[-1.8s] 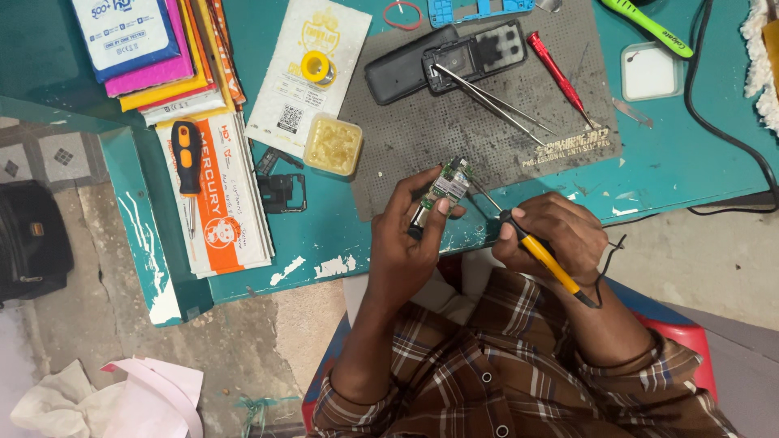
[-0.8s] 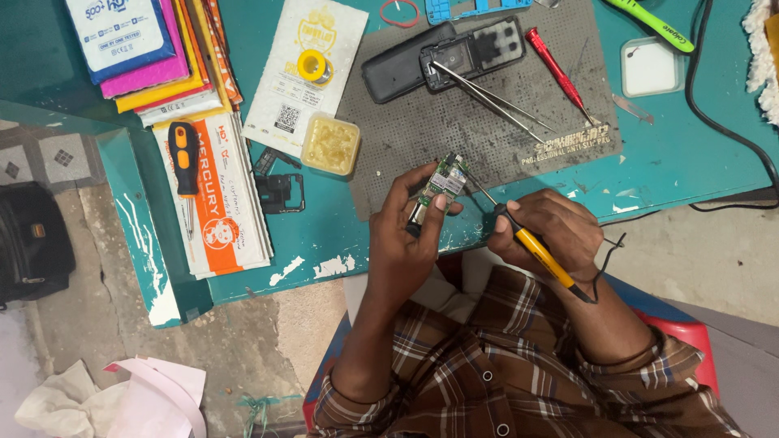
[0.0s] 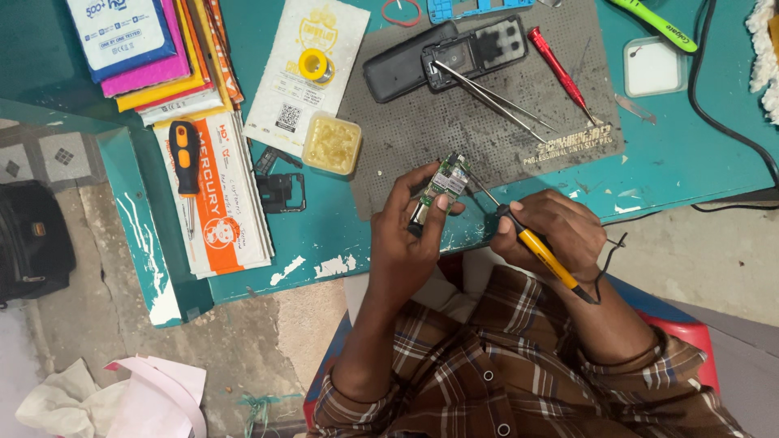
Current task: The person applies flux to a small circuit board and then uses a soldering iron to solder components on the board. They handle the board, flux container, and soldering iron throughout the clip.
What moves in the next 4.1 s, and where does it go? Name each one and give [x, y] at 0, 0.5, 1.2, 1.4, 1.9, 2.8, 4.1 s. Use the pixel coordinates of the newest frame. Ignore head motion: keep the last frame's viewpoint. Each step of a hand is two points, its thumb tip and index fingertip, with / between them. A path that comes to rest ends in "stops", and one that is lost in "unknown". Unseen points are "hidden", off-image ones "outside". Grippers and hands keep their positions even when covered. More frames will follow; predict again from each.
small green circuit board: [439, 191] [440, 191] [438, 190] [428, 182] [405, 206] [435, 228] [421, 191]
yellow-handled soldering iron: [526, 235] [527, 233] [557, 232] [615, 173] [618, 229] [590, 310] [493, 234]
left hand: [447, 200]/[438, 166] [447, 200]/[440, 165] [444, 197]/[431, 164] [435, 200]/[417, 178] [410, 216]/[389, 202] [440, 250]/[388, 186] [429, 199]/[418, 167]
right hand: [503, 211]/[518, 208] [504, 209]/[518, 206] [537, 206]/[549, 204] [638, 171]/[622, 188] [616, 243]/[617, 216] [547, 305]/[574, 258] [472, 219]/[488, 218]

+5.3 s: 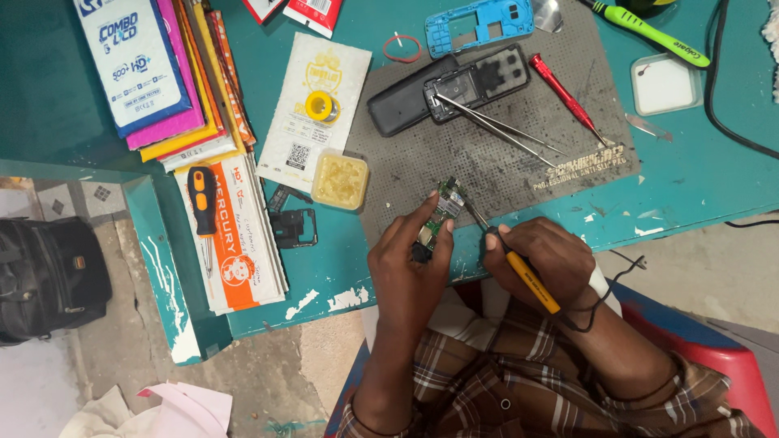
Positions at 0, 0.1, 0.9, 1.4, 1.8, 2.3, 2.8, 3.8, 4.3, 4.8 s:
yellow-handled soldering iron: [512, 257] [512, 257] [511, 257] [510, 258] [510, 257] [512, 259] [535, 265] [575, 234] [591, 230] [570, 249]
yellow solder wire spool: [321, 107] [321, 107] [321, 107] [321, 107] [321, 107] [321, 107] [321, 107] [313, 101] [336, 165] [437, 224]
left hand: [447, 225]/[436, 193] [447, 224]/[434, 192] [446, 225]/[433, 191] [445, 225]/[432, 192] [446, 226]/[432, 193] [446, 226]/[432, 193] [445, 223]/[431, 190] [329, 116]/[298, 77] [347, 178]/[307, 140] [449, 231]/[414, 207]
right hand: [489, 236]/[504, 239] [488, 237]/[504, 240] [485, 237]/[503, 240] [484, 240]/[503, 242] [485, 238]/[504, 242] [482, 241]/[503, 241] [508, 241]/[526, 238] [556, 213]/[567, 217] [575, 211]/[577, 219] [555, 233]/[558, 236]

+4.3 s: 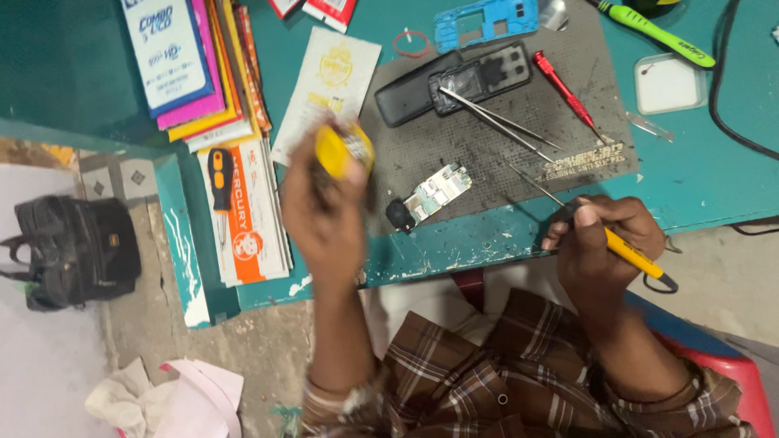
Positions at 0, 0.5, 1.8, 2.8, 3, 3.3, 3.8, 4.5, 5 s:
yellow-handled soldering iron: [596, 231] [574, 249] [558, 261] [600, 276] [593, 298] [566, 307] [555, 307] [583, 297] [578, 293]
yellow solder wire spool: [342, 151] [440, 216] [442, 222] [466, 252] [467, 258] stops
left hand: [355, 167]/[320, 129] [454, 225]/[421, 200] [452, 232]/[426, 210] [468, 264]/[450, 244] [474, 270]/[454, 252] stops
right hand: [581, 211]/[584, 220] [559, 232]/[563, 236] [530, 248]/[545, 246] [588, 258]/[598, 264] [571, 274]/[593, 273] [537, 290]/[553, 287] [525, 287]/[542, 284] [562, 275]/[573, 282] [559, 272]/[570, 281]

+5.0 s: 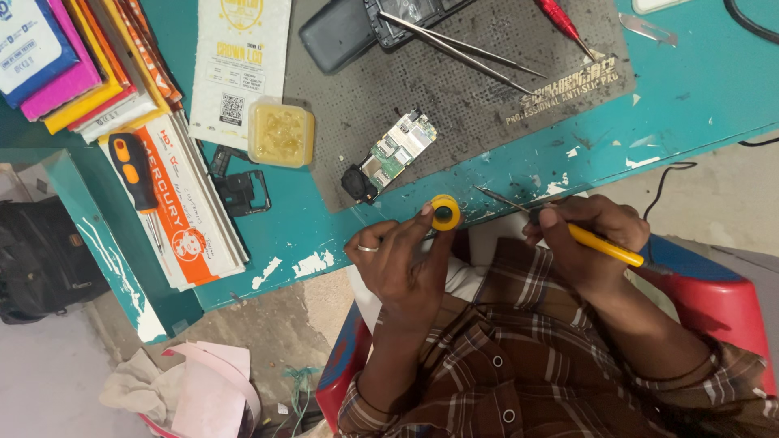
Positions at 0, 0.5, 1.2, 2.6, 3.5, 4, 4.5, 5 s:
yellow-handled soldering iron: [566, 230] [564, 239] [558, 245] [562, 230] [564, 222] [571, 209] [597, 163] [547, 140]
yellow solder wire spool: [443, 213] [443, 213] [444, 212] [444, 213] [442, 212] [439, 204] [386, 177] [397, 123]
left hand: [451, 229]/[431, 213] [449, 230]/[431, 213] [451, 229]/[432, 214] [452, 230]/[431, 213] [451, 227]/[432, 212] [445, 220]/[424, 203] [401, 189]/[371, 178] [404, 141]/[364, 122]
right hand: [545, 210]/[558, 218] [533, 226]/[548, 220] [524, 241]/[534, 229] [543, 220]/[548, 215] [547, 211]/[546, 211] [560, 196]/[557, 197] [574, 157]/[578, 147] [522, 131]/[524, 121]

